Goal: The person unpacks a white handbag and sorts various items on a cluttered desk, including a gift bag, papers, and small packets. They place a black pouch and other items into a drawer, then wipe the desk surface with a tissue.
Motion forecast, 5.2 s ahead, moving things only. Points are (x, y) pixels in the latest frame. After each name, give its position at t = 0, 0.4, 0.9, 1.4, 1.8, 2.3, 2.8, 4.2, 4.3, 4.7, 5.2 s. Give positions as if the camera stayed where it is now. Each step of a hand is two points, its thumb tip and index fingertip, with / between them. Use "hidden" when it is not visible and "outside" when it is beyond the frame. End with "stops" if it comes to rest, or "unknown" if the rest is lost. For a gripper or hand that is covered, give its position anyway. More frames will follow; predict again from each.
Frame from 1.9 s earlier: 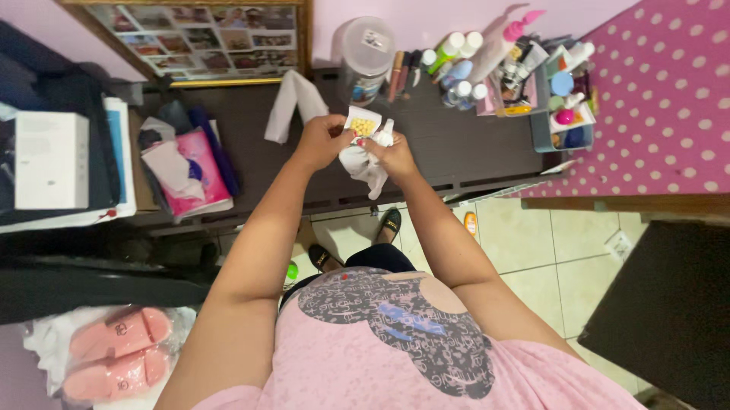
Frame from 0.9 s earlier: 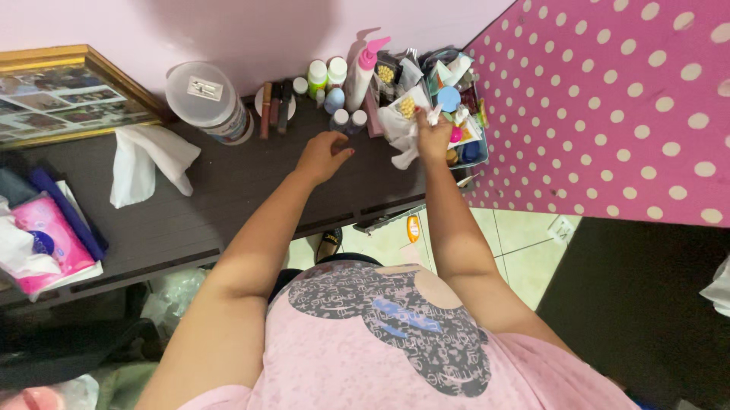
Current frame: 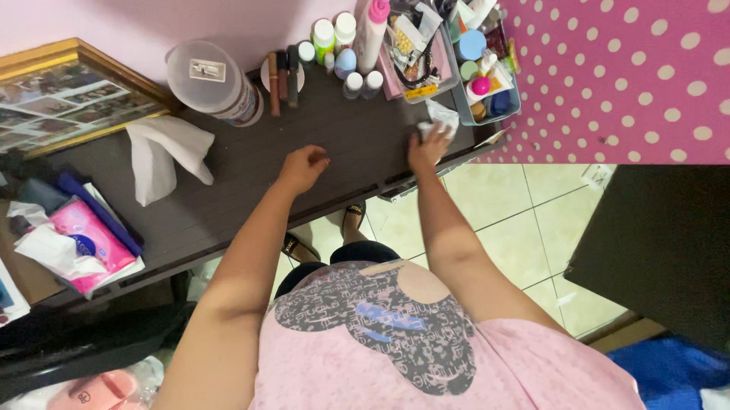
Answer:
crumpled white wet wipe: (440, 120) (302, 159) (249, 163) (205, 191) (144, 107) (161, 233) (174, 233) (428, 118) (410, 130) (393, 113) (399, 157)
folded white tissue sheets: (167, 153) (167, 153) (114, 126) (152, 140) outside (68, 201) outside (90, 214) stops
left hand: (326, 162)/(322, 152) (266, 152)/(265, 147) (144, 130)/(46, 138) (112, 149)/(100, 151) outside (16, 231)/(10, 223) outside (264, 177)/(238, 137) (297, 176)/(284, 133) (340, 170)/(339, 132) (394, 173)/(394, 135)
right hand: (414, 131)/(441, 116) (322, 161)/(321, 151) (283, 178)/(262, 171) (233, 189)/(209, 184) (148, 150)/(140, 124) (195, 232)/(175, 235) (188, 215)/(180, 218) (397, 151)/(405, 131) (386, 159)/(388, 136) (396, 147)/(397, 121) (395, 161)/(385, 156)

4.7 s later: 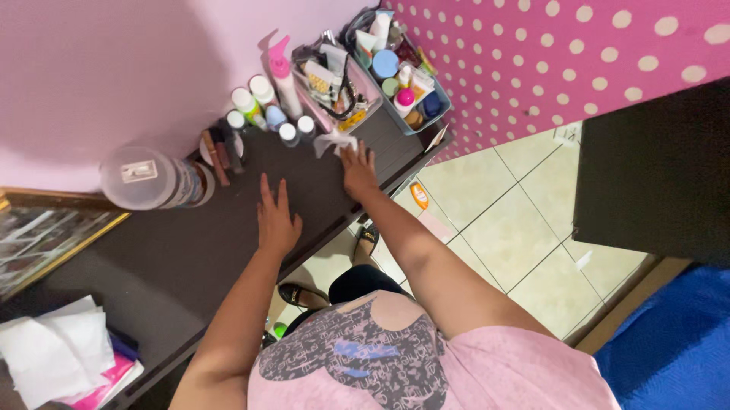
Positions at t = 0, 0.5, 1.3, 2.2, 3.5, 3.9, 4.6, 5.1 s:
crumpled white wet wipe: (335, 142) (355, 181) (374, 176) (373, 151) (317, 164) (283, 203) (267, 194) (270, 190)
bunch of medicine packets and blister strips: (326, 69) (326, 69) (326, 69) (326, 69) (326, 69) (326, 69) (294, 63) (304, 123)
left hand: (295, 216)/(282, 180) (353, 199)/(342, 164) (365, 172)/(368, 169) (362, 146)/(355, 144) (301, 159)/(302, 147) (276, 184)/(254, 180) (266, 191)/(258, 174) (310, 148)/(273, 117)
right hand: (349, 172)/(342, 148) (352, 186)/(342, 184) (392, 107)/(385, 95) (410, 85)/(416, 74) (331, 73)/(338, 56) (312, 91)/(332, 52) (292, 78)/(308, 72) (316, 122)/(311, 104)

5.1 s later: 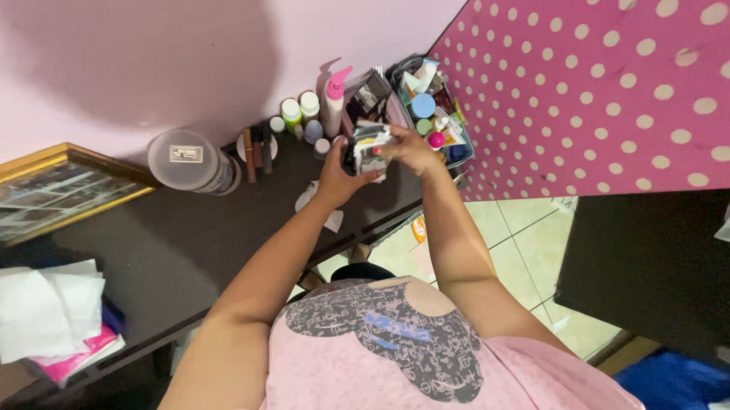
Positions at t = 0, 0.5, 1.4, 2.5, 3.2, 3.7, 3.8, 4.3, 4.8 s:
bunch of medicine packets and blister strips: (370, 149) (360, 141) (369, 140) (328, 147) (325, 151) (341, 148) (345, 148) (336, 152) (351, 145)
metal fork: hidden (410, 68) (413, 80) (368, 197) stops
black wristwatch: hidden hidden (390, 95) (390, 95) (383, 100) (424, 105) (419, 120) (426, 116) (426, 116)
short black cable: hidden hidden hidden (396, 122) (396, 122) (396, 122) (396, 122) (381, 94) (413, 97)
left hand: (371, 172)/(344, 140) (379, 160)/(370, 146) (386, 157)/(377, 142) (348, 160)/(339, 149) (344, 164)/(332, 151) (360, 164)/(348, 150) (364, 164)/(352, 149) (355, 163)/(341, 149) (371, 159)/(357, 145)
right hand: (378, 150)/(376, 133) (396, 91)/(407, 84) (402, 95)/(404, 93) (353, 197)/(353, 189) (378, 115)/(376, 95) (413, 109)/(405, 98) (405, 122)/(399, 112) (365, 104)/(377, 101) (408, 91)/(406, 91)

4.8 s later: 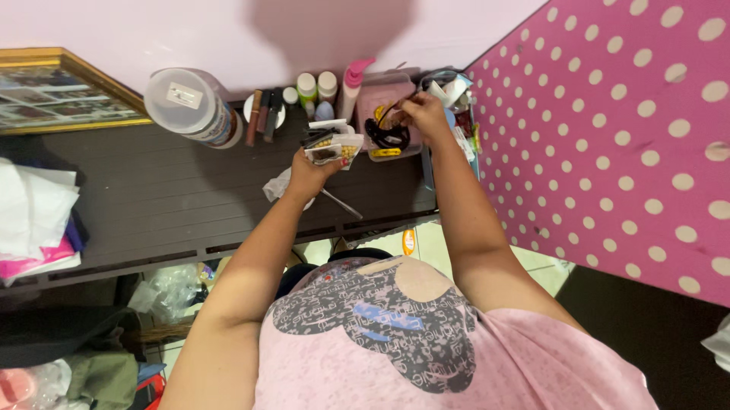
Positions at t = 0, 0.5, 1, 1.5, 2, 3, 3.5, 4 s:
bunch of medicine packets and blister strips: (332, 142) (352, 147) (347, 146) (388, 203) (407, 190) (397, 142) (425, 101) (406, 105)
black wristwatch: (388, 136) (388, 136) (380, 130) (381, 121) (385, 140) (393, 141) (397, 141) hidden
short black cable: (390, 109) (415, 117) (384, 102) (378, 110) (393, 129) (393, 129) (393, 129) hidden
left hand: (344, 162)/(335, 144) (364, 169)/(356, 151) (358, 165)/(346, 147) (379, 222)/(386, 203) (395, 210)/(395, 177) (402, 175)/(378, 132) (388, 183)/(398, 159) (391, 164)/(400, 138)
right hand: (403, 102)/(402, 102) (411, 142)/(420, 135) (386, 133)/(381, 115) (376, 131)/(376, 114) (386, 141)/(379, 135) (383, 168)/(391, 142) (408, 117)/(427, 100) (400, 127)/(433, 95)

